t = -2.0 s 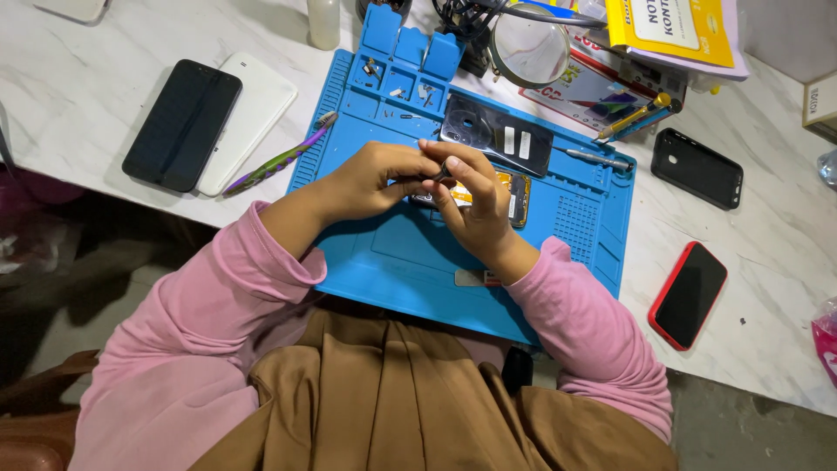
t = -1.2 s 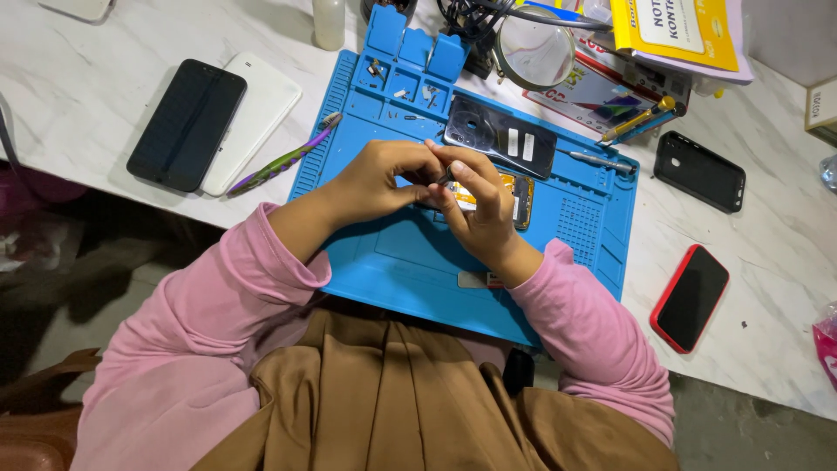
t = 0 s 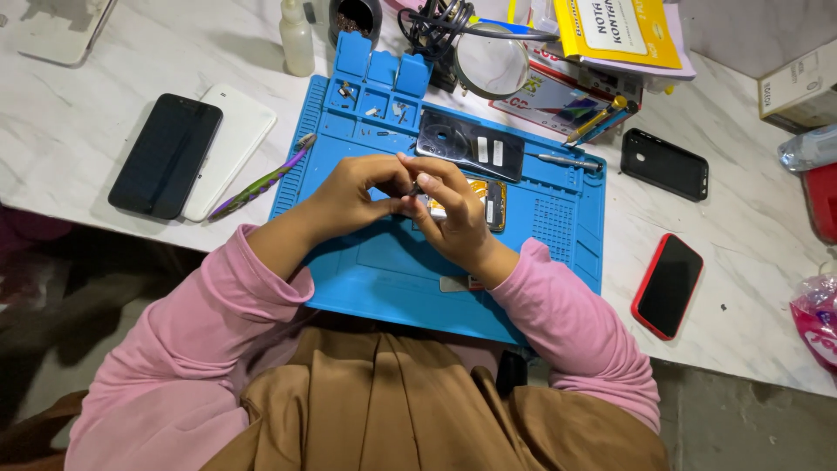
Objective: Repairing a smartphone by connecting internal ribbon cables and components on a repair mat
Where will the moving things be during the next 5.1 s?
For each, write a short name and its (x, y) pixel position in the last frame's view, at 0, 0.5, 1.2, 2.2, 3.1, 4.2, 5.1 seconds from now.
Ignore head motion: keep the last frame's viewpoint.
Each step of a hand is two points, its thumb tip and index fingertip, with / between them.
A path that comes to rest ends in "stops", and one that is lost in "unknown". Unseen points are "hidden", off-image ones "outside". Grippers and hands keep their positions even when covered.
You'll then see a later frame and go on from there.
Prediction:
left hand: (414, 201)/(413, 196) (414, 208)/(401, 200) (401, 211)/(392, 203) (397, 209)/(388, 203) (403, 202)/(391, 201) (396, 199)/(386, 191) (395, 201)/(388, 197)
right hand: (402, 201)/(415, 176) (411, 205)/(418, 185) (415, 193)/(419, 168) (410, 201)/(427, 175) (408, 194)/(432, 161) (409, 194)/(432, 158) (407, 196)/(419, 167)

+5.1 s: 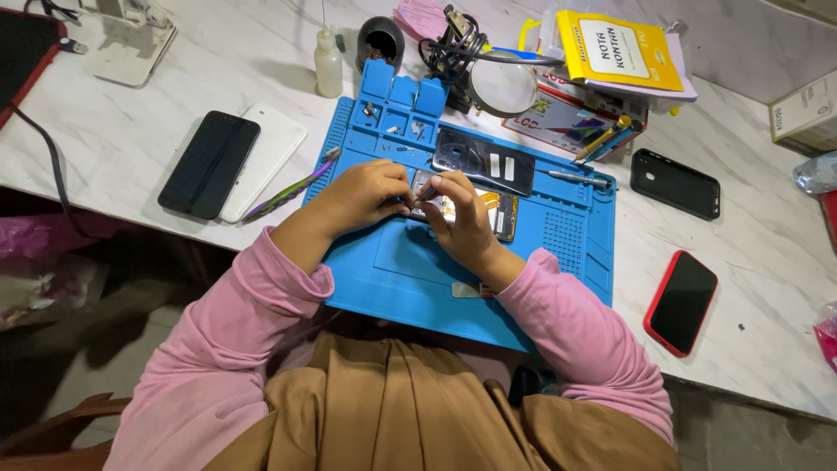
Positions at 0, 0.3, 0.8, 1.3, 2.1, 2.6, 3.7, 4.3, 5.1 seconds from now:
dark grey precision screwdriver: (428, 191) (428, 190) (427, 196) (427, 194) (472, 167) (461, 172) (460, 172) (459, 174) (434, 185)
right hand: (422, 203)/(433, 176) (421, 204)/(438, 179) (421, 208)/(436, 186) (414, 211)/(438, 183) (466, 178)/(495, 151) (455, 179)/(473, 155) (452, 180)/(469, 154) (451, 181)/(467, 156) (423, 198)/(445, 171)

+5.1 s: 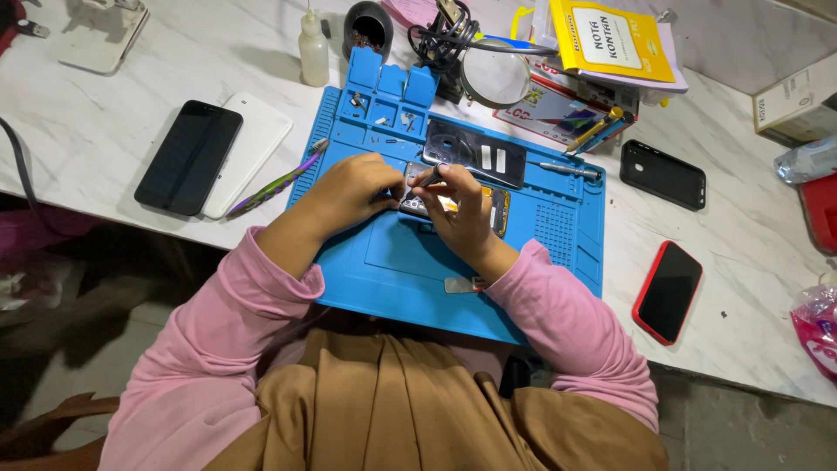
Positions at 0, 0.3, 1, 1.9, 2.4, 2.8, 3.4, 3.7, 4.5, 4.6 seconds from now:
dark grey precision screwdriver: (428, 178) (428, 176) (414, 180) (416, 190) (417, 184) (421, 187) (425, 180) (432, 179) (468, 151) (465, 152)
right hand: (415, 191)/(439, 164) (415, 191)/(440, 165) (411, 195)/(426, 165) (402, 207)/(427, 181) (409, 196)/(425, 175) (411, 198)/(429, 178) (415, 195)/(438, 163) (422, 194)/(448, 162) (453, 163)/(483, 135) (451, 164)/(479, 134)

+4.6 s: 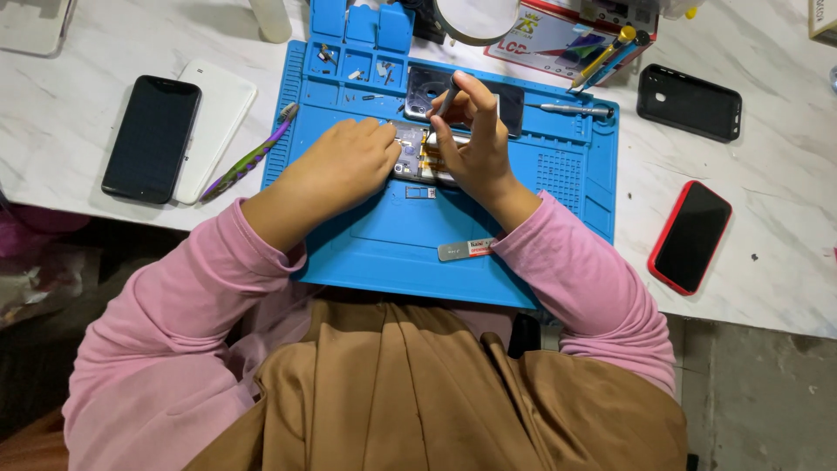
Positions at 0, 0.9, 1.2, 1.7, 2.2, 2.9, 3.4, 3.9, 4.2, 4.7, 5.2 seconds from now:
left hand: (385, 156)/(380, 163) (389, 165)/(386, 172) (384, 163)/(382, 164) (389, 152)/(381, 160) (382, 155)/(378, 161) (370, 154)/(370, 157) (363, 138)/(361, 146) (365, 156)/(363, 173) (374, 153)/(368, 172) (380, 156)/(373, 167) (381, 161)/(373, 165)

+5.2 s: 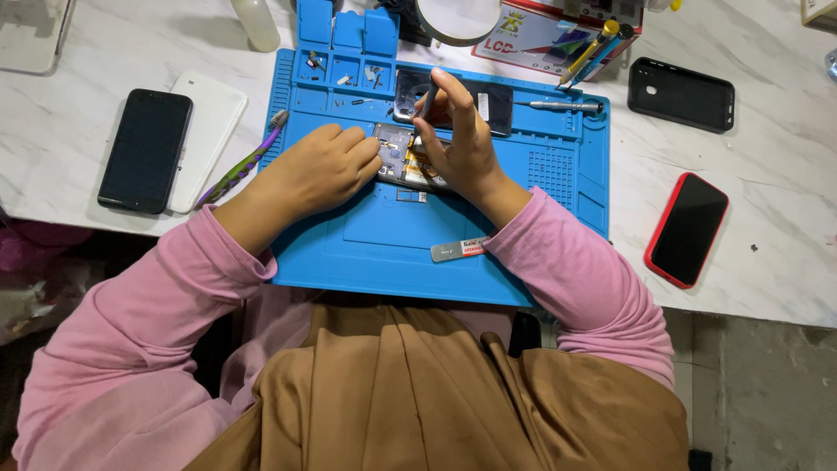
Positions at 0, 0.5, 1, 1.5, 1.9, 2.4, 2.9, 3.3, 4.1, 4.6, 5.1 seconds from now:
left hand: (369, 163)/(362, 168) (374, 167)/(367, 165) (358, 158)/(363, 164) (377, 181)/(379, 183) (385, 144)/(401, 138) (402, 159)/(396, 157) (408, 143)/(403, 146) (411, 143)/(403, 145) (412, 146)/(399, 152) (410, 142)/(400, 149) (408, 141)/(399, 143)

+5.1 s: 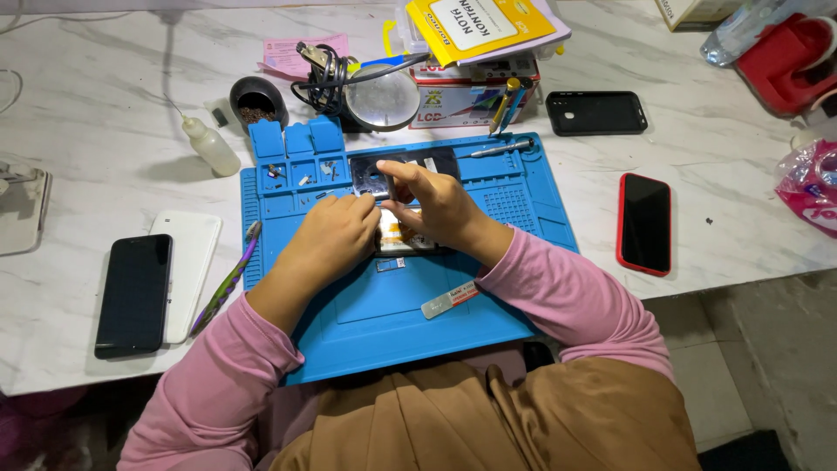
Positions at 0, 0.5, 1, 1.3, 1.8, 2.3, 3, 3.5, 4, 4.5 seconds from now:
dark grey precision screwdriver: (391, 187) (392, 186) (396, 180) (396, 182) (388, 183) (384, 183) (373, 189) (378, 184) (385, 183) (381, 176)
left hand: (372, 220)/(365, 223) (351, 227)/(353, 223) (365, 265)/(355, 261) (357, 219)/(356, 220) (344, 206)/(349, 199) (347, 206)/(351, 199) (372, 184)/(380, 170) (385, 200)/(381, 192) (383, 205)/(389, 198) (378, 196)/(389, 181)
right hand: (385, 200)/(380, 162) (390, 200)/(384, 162) (391, 194)/(400, 153) (391, 194)/(401, 153) (383, 195)/(398, 162) (376, 193)/(389, 164) (371, 201)/(377, 178) (371, 191)/(379, 174) (377, 196)/(380, 181) (368, 186)/(373, 163)

